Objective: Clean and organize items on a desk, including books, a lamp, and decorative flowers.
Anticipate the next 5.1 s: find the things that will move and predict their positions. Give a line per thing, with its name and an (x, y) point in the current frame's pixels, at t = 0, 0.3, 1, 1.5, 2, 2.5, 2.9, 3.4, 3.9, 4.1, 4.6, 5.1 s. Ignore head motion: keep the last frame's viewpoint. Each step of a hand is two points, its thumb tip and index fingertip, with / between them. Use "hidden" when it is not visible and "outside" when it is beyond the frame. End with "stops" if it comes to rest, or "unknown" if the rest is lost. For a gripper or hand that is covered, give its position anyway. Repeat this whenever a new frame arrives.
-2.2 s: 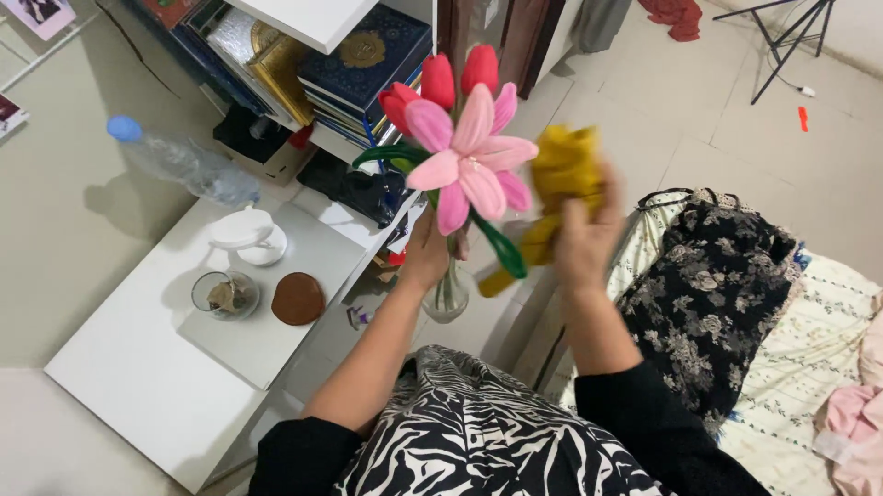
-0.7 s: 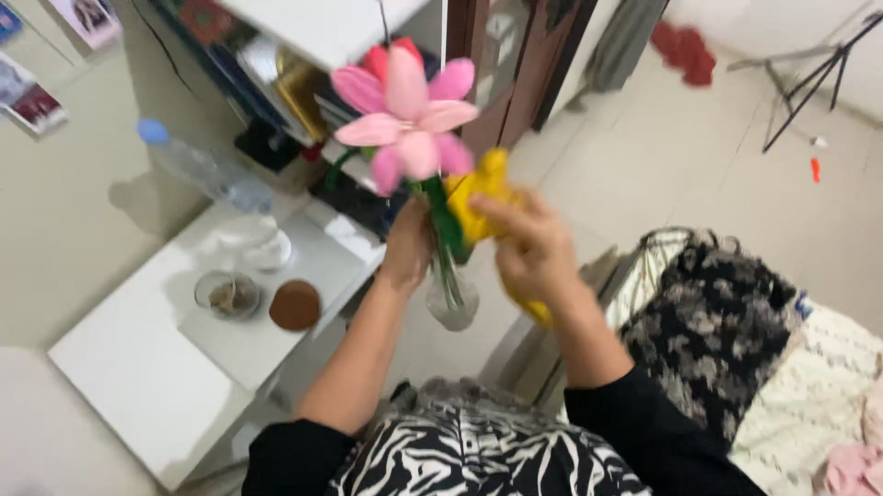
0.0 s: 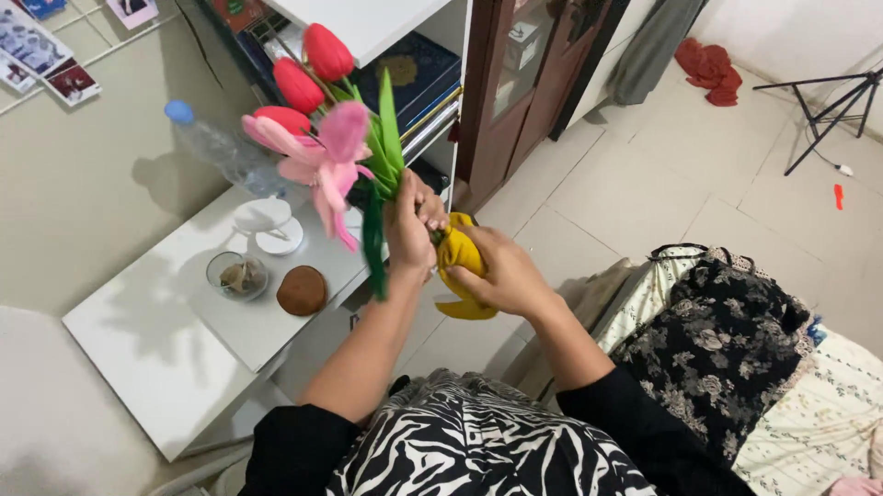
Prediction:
glass vase with pink and red artificial flowers: (379, 179) (418, 176) (504, 133) (512, 133) (514, 124) (494, 128) (475, 125) (487, 135) (487, 127) (501, 147) (527, 141) (518, 161)
yellow cleaning cloth: (461, 262) (486, 289) (483, 223) (484, 218) (482, 203) (458, 200) (417, 213) (436, 203) (426, 210) (424, 214) (455, 208) (466, 238)
left hand: (404, 173)/(415, 200) (445, 184)/(446, 208) (455, 250)/(447, 230) (419, 211)/(463, 244) (442, 232)/(439, 219) (424, 203)/(434, 201) (395, 197)/(416, 192) (408, 198)/(443, 214) (402, 188)/(433, 199) (401, 194)/(438, 198) (429, 206)/(456, 199) (438, 211)/(471, 207)
right hand: (452, 271)/(456, 228) (450, 270)/(439, 253) (473, 169)/(463, 162) (475, 163)/(458, 160) (478, 144)/(472, 138) (449, 163)/(455, 147) (410, 194)/(424, 171) (434, 167)/(443, 159) (420, 187)/(431, 174) (412, 213)/(418, 180) (461, 170)/(463, 167) (495, 190)/(489, 186)

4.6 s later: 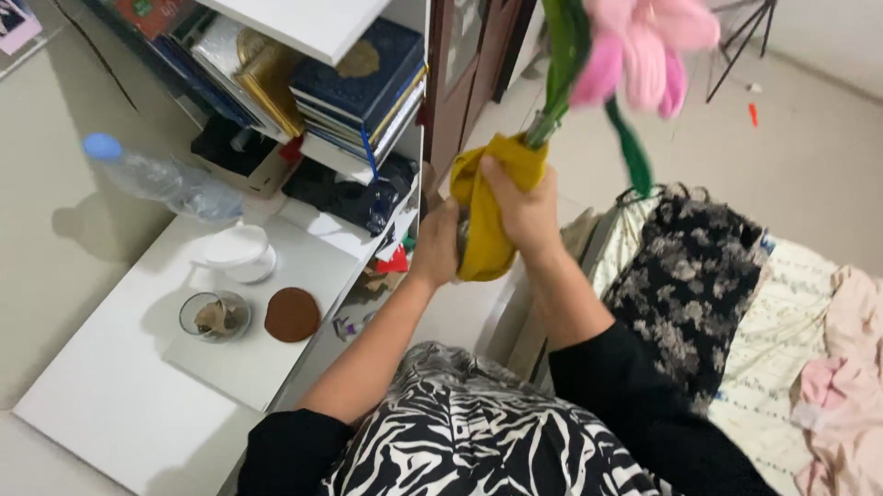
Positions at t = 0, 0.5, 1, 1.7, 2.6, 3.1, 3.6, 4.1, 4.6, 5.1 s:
glass vase with pink and red artificial flowers: (549, 118) (536, 141) (485, 150) (437, 107) (466, 126) (480, 122) (463, 106) (417, 154) (405, 149) (374, 169)
yellow cleaning cloth: (486, 204) (505, 235) (470, 247) (411, 183) (401, 186) (420, 199) (424, 216) (466, 258) (496, 253) (476, 219)
left hand: (451, 205)/(472, 190) (453, 206)/(482, 193) (429, 219)/(465, 210) (388, 256)/(347, 214) (401, 250)/(384, 203) (425, 259)/(418, 225) (408, 224)/(436, 219) (456, 194)/(454, 183) (439, 160)/(456, 175) (419, 170)/(433, 200)
right hand: (487, 163)/(486, 158) (531, 179)/(519, 174) (482, 203)/(466, 195) (417, 136)/(415, 130) (400, 157)/(408, 144) (416, 164)/(420, 156) (417, 221)/(416, 187) (444, 241)/(445, 210) (518, 206)/(503, 203) (481, 227)/(469, 202)

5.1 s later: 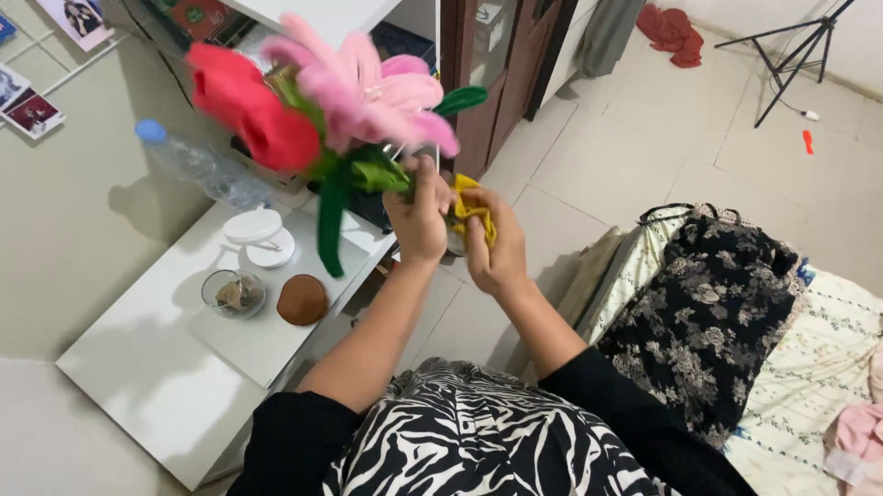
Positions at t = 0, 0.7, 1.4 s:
glass vase with pink and red artificial flowers: (379, 163) (419, 175) (386, 165)
yellow cleaning cloth: (472, 214) (496, 295) (475, 267)
left hand: (421, 165)/(433, 195) (475, 205)/(487, 193) (429, 164)/(434, 173)
right hand: (475, 221)/(467, 198) (493, 228)/(475, 232) (456, 242)/(452, 226)

